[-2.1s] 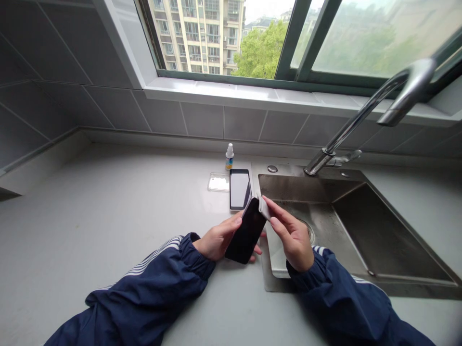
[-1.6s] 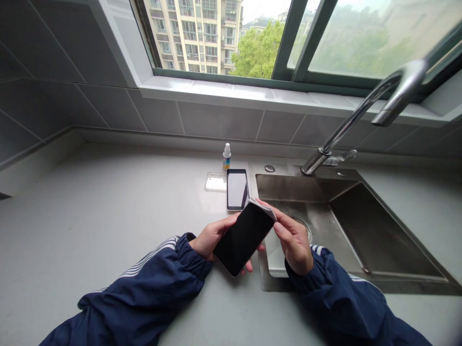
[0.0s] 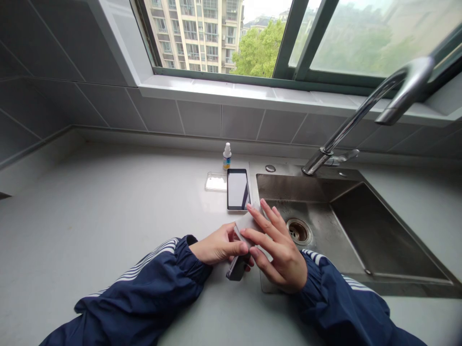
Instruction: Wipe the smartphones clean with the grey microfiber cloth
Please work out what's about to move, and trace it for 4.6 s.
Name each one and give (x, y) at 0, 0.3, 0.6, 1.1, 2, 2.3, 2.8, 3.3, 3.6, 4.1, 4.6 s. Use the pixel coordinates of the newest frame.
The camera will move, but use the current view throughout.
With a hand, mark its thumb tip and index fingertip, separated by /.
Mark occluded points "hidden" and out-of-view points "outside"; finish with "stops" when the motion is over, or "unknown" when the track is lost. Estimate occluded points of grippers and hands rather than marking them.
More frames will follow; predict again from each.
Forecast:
purple-edged smartphone: (241, 258) (244, 252) (246, 249) (247, 248) (246, 251) (246, 252) (246, 249) (246, 250) (244, 254) (246, 255) (244, 261)
grey microfiber cloth: (247, 228) (258, 212) (258, 213) (260, 209) (259, 212) (258, 212) (257, 211) (257, 212) (260, 218) (267, 216) (268, 224)
left hand: (247, 246)/(259, 234) (249, 249)/(261, 222) (249, 249)/(261, 220) (253, 256)/(262, 220) (254, 258)/(263, 223) (254, 256)/(262, 222) (253, 256)/(263, 222) (255, 257)/(263, 223) (256, 261)/(266, 227) (255, 273)/(266, 228) (244, 294)/(267, 238)
right hand: (254, 247)/(243, 232) (262, 233)/(252, 215) (270, 222)/(259, 209) (275, 217)/(261, 208) (270, 220)/(259, 209) (270, 220)/(260, 209) (271, 217)/(260, 210) (269, 220)/(259, 208) (267, 227)/(263, 215) (274, 219)/(272, 213) (276, 227)/(274, 222)

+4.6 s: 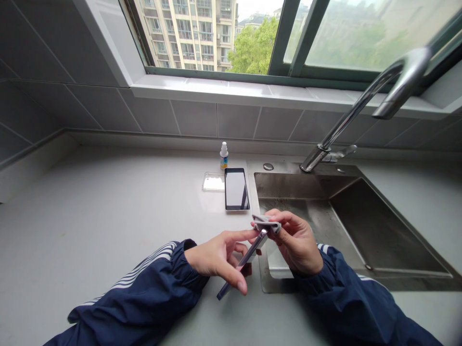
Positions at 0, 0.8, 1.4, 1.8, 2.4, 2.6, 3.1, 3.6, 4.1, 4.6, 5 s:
grey microfiber cloth: (266, 224) (263, 231) (264, 237) (271, 237) (266, 235) (266, 238) (267, 238) (262, 239) (261, 245) (265, 242) (269, 242)
left hand: (243, 297)/(266, 237) (246, 261)/(258, 259) (246, 264)/(256, 267) (246, 262)/(257, 265) (246, 277)/(256, 266) (246, 281)/(248, 267) (245, 277)/(246, 268) (244, 274)/(254, 262) (245, 270)/(259, 268) (244, 267)/(258, 271) (245, 267)/(258, 272)
right hand: (274, 227)/(272, 222) (270, 240)/(269, 231) (271, 242)/(267, 236) (270, 241)/(273, 239) (275, 240)/(267, 234) (275, 244)/(268, 238) (275, 244)/(266, 238) (273, 245)/(259, 234) (270, 250)/(261, 242) (264, 247)/(263, 241) (265, 249)/(275, 245)

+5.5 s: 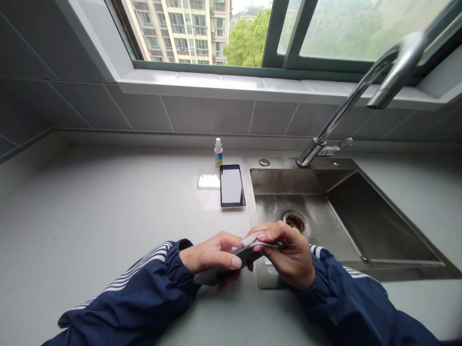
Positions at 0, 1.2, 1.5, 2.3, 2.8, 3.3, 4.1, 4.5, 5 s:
purple-edged smartphone: (230, 264) (226, 268) (228, 267) (231, 265) (236, 240) (231, 241) (228, 255) (235, 248) (237, 252)
grey microfiber cloth: (258, 241) (247, 251) (259, 244) (256, 241) (257, 208) (258, 208) (256, 221) (257, 212) (258, 214)
left hand: (241, 264)/(254, 268) (241, 272)/(252, 271) (243, 271)/(254, 271) (240, 279)/(246, 271) (232, 219)/(259, 228) (234, 216)/(244, 224) (241, 221)/(236, 245) (240, 217)/(246, 236) (239, 219)/(244, 238)
right hand: (256, 249)/(264, 243) (256, 260)/(257, 251) (255, 253)/(270, 244) (269, 228)/(268, 238) (270, 215)/(256, 203) (265, 216)/(255, 199) (263, 227)/(256, 220) (264, 221)/(259, 215) (263, 223)/(262, 221)

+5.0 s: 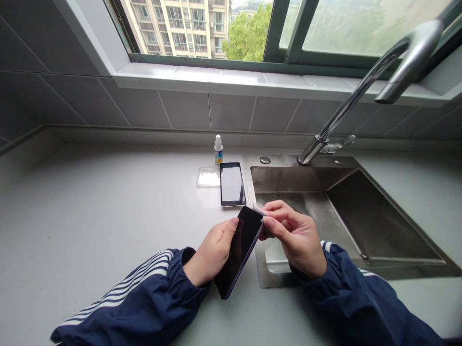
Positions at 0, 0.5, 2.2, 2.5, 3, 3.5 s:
purple-edged smartphone: (239, 252) (237, 252) (232, 271) (238, 286) (238, 284) (237, 278)
grey microfiber cloth: (261, 213) (262, 215) (261, 235) (242, 241) (243, 236) (254, 231)
left hand: (240, 219)/(246, 237) (240, 217)/(248, 236) (245, 226)/(243, 254) (244, 243)/(246, 271) (242, 244)/(243, 276) (241, 237)/(239, 262)
right hand: (265, 222)/(265, 221) (264, 226)/(263, 217) (275, 243)/(259, 235) (263, 241)/(246, 244) (263, 249)/(247, 245) (269, 239)/(255, 234)

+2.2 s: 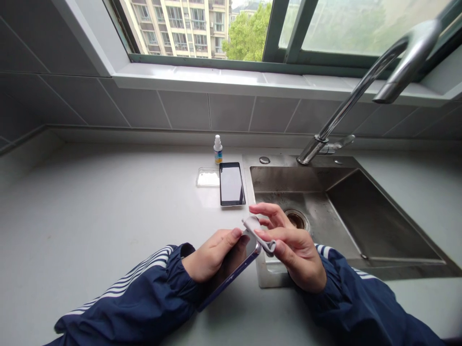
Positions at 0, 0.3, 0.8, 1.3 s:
purple-edged smartphone: (230, 270) (235, 285) (236, 283) (235, 277)
grey microfiber cloth: (258, 235) (240, 240) (241, 236) (252, 230)
left hand: (243, 226)/(242, 253) (242, 242)/(244, 270) (240, 244)/(241, 275) (239, 236)/(237, 261)
right hand: (273, 242)/(257, 234) (261, 241)/(244, 243) (260, 248)/(245, 245) (267, 238)/(253, 233)

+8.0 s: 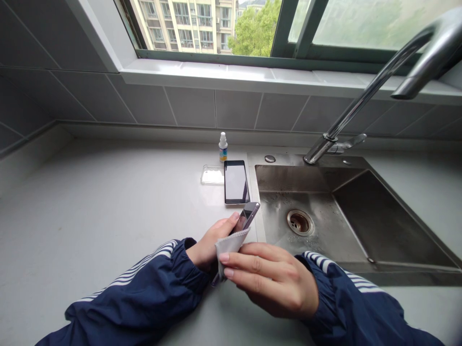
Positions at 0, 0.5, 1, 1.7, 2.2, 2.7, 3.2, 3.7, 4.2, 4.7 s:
purple-edged smartphone: (235, 238) (234, 246) (236, 248) stops
grey microfiber cloth: (229, 248) (253, 226) (261, 222) (264, 220) (261, 223) (250, 243) (261, 227) (250, 238) (250, 239) (253, 230)
left hand: (242, 211)/(240, 234) (241, 211)/(241, 235) (247, 214)/(247, 241) (248, 216)/(246, 242) (248, 216)/(246, 243) (243, 214)/(243, 242) (245, 214)/(245, 241) (248, 215)/(250, 242) stops
right hand: (246, 281)/(227, 274) (265, 246)/(251, 238) (267, 240)/(256, 234) (269, 235)/(262, 227) (267, 241)/(259, 235) (263, 248)/(253, 240) (269, 237)/(265, 236) (259, 250)/(248, 246) (260, 249)/(248, 248) (263, 239)/(253, 236)

